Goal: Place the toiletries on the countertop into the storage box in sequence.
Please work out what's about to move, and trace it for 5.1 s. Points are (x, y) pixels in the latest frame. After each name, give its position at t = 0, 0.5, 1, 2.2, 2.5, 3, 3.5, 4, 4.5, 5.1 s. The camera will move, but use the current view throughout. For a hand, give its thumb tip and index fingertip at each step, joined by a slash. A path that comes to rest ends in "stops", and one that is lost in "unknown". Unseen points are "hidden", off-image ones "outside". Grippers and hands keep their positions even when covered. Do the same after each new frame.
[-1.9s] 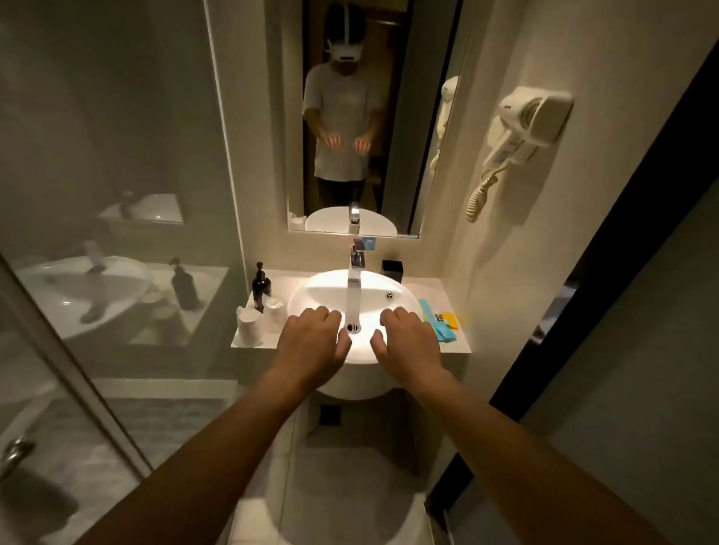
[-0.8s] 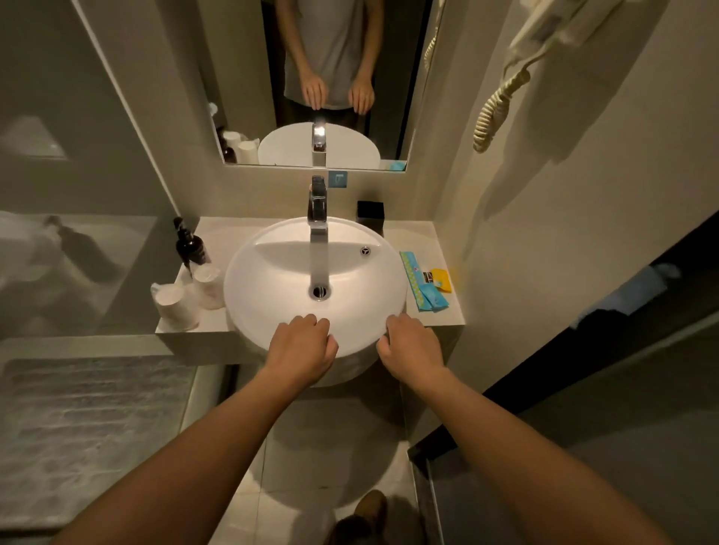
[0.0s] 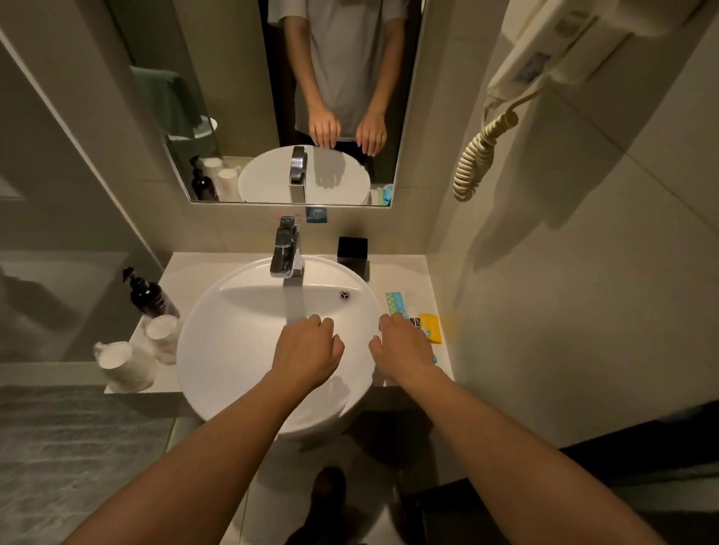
long blue packet with yellow dots: (395, 305) (395, 305) (395, 305) (384, 263) (363, 197) (348, 224) stops
white packet with black logo: (415, 321) (415, 321) (415, 321) (415, 321) (415, 321) (415, 321) (415, 321) (415, 321) (411, 321) (409, 305)
left hand: (334, 333)/(322, 342) (344, 285)/(336, 288) (346, 282)/(331, 266) stops
right hand: (373, 338)/(380, 327) (394, 300)/(397, 296) (400, 294)/(405, 298) (388, 247)/(389, 249) (371, 189)/(368, 186) (354, 214)/(352, 213) (351, 218)/(351, 217) (391, 252)/(392, 250) (407, 313)/(418, 308) (413, 293)/(417, 295)

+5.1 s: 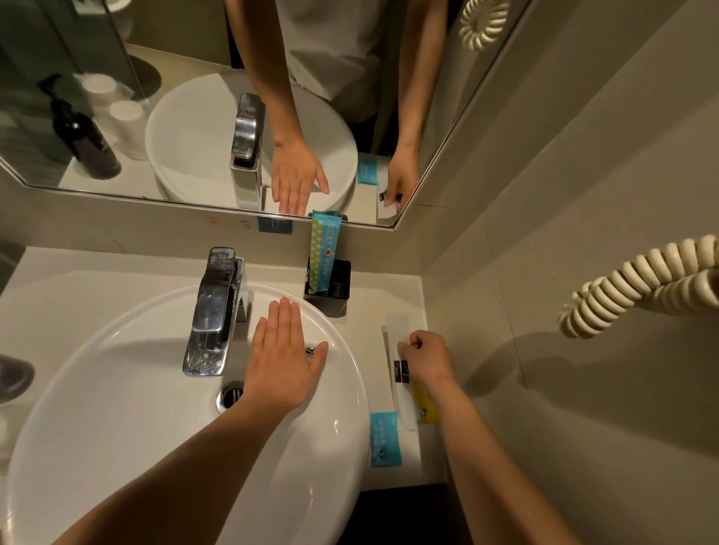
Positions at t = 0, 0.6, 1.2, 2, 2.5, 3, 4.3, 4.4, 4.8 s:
white packet with black logo: (401, 372) (369, 256) (338, 255) (337, 263) (341, 257) stops
small yellow packet: (425, 405) (425, 405) (425, 405) (425, 405) (425, 405) (414, 401) (389, 347) (383, 324) (343, 264)
right hand: (405, 348)/(413, 359) (385, 238)/(379, 241) (353, 240)/(346, 243) (352, 246)/(344, 249) (374, 266)/(371, 263) (414, 365)/(426, 362) (399, 332)/(398, 336) (394, 311)/(392, 314) (358, 257)/(356, 260)

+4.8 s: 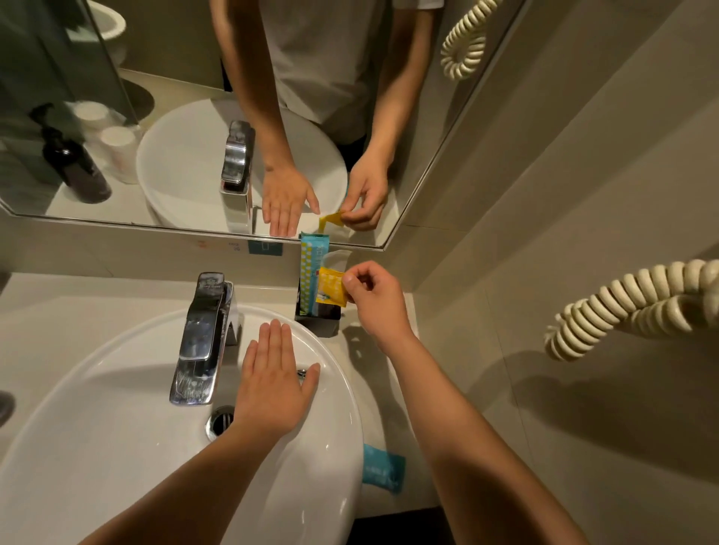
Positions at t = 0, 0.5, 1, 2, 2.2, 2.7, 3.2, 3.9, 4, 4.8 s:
small yellow packet: (331, 287) (319, 301) (318, 303) stops
small blue packet: (383, 469) (383, 469) (383, 469) (380, 469) (375, 465) (391, 415) (345, 293) (320, 303) (319, 304) (318, 310)
right hand: (348, 278)/(346, 281) (335, 294)/(331, 295) (333, 298)/(329, 296) (373, 450)/(384, 435) (365, 470)/(381, 443) (403, 397)/(400, 412) (366, 286)/(363, 286) (338, 293)/(334, 296) (336, 296)/(333, 299) (336, 299)/(335, 298)

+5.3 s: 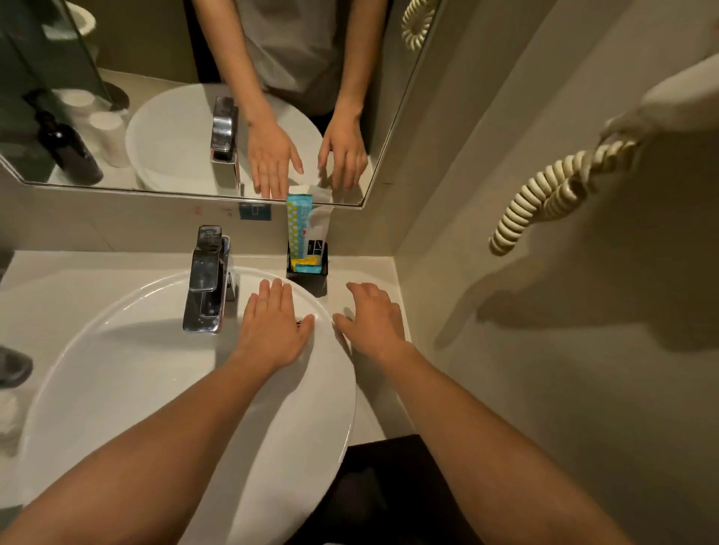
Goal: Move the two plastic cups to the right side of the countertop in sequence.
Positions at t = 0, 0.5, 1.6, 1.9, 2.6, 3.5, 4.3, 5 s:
white wrapped plastic cup: hidden hidden outside outside outside outside (177, 269) (384, 264)
left hand: (308, 312)/(284, 281) (320, 392)/(297, 338) outside outside outside outside (169, 277)/(188, 227) (377, 270)/(388, 248)
right hand: (337, 312)/(349, 282) (333, 391)/(356, 333) outside/(56, 457) outside outside outside (206, 279)/(191, 226) (391, 277)/(389, 245)

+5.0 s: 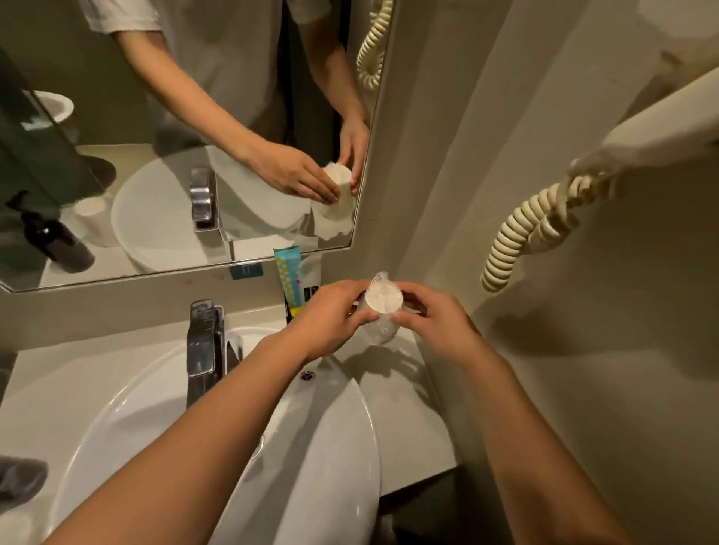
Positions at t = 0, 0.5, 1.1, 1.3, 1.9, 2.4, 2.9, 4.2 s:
left hand: (376, 313)/(384, 288) (380, 309)/(380, 286) (377, 308)/(377, 286) (376, 309)/(375, 289) (375, 308)/(373, 286) (375, 325)/(366, 293) (334, 428)/(314, 367) outside
right hand: (392, 318)/(384, 287) (389, 312)/(383, 288) (390, 314)/(381, 289) (389, 315)/(380, 291) (388, 314)/(384, 291) (398, 321)/(403, 292) (329, 431)/(350, 364) (38, 522)/(10, 493)

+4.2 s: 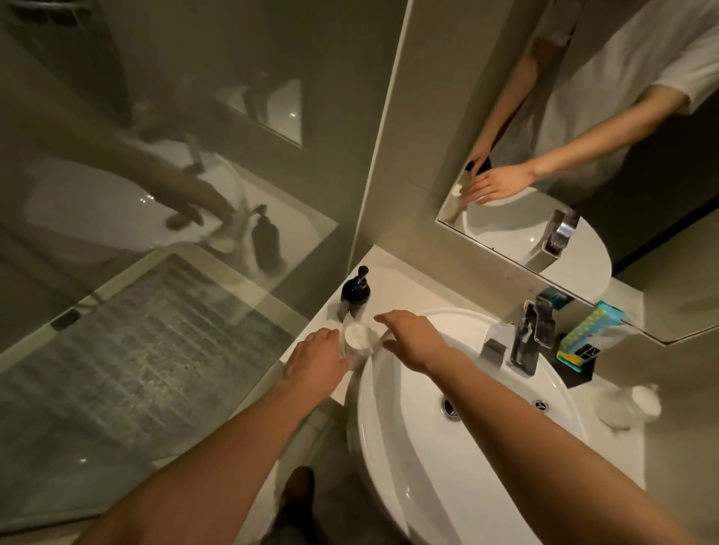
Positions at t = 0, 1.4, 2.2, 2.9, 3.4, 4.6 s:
white wrapped plastic cup: (358, 343) (477, 393) (696, 509) (643, 451) (631, 451) (627, 450)
left hand: (349, 356)/(337, 345) (477, 404)/(477, 375) (696, 518)/(697, 490) (642, 451)/(644, 436) (629, 447)/(632, 438) (626, 442)/(619, 416)
right hand: (386, 341)/(378, 316) (489, 416)/(490, 376) (712, 536)/(718, 499) (655, 468)/(656, 446) (647, 468)/(645, 446) (673, 476)/(682, 448)

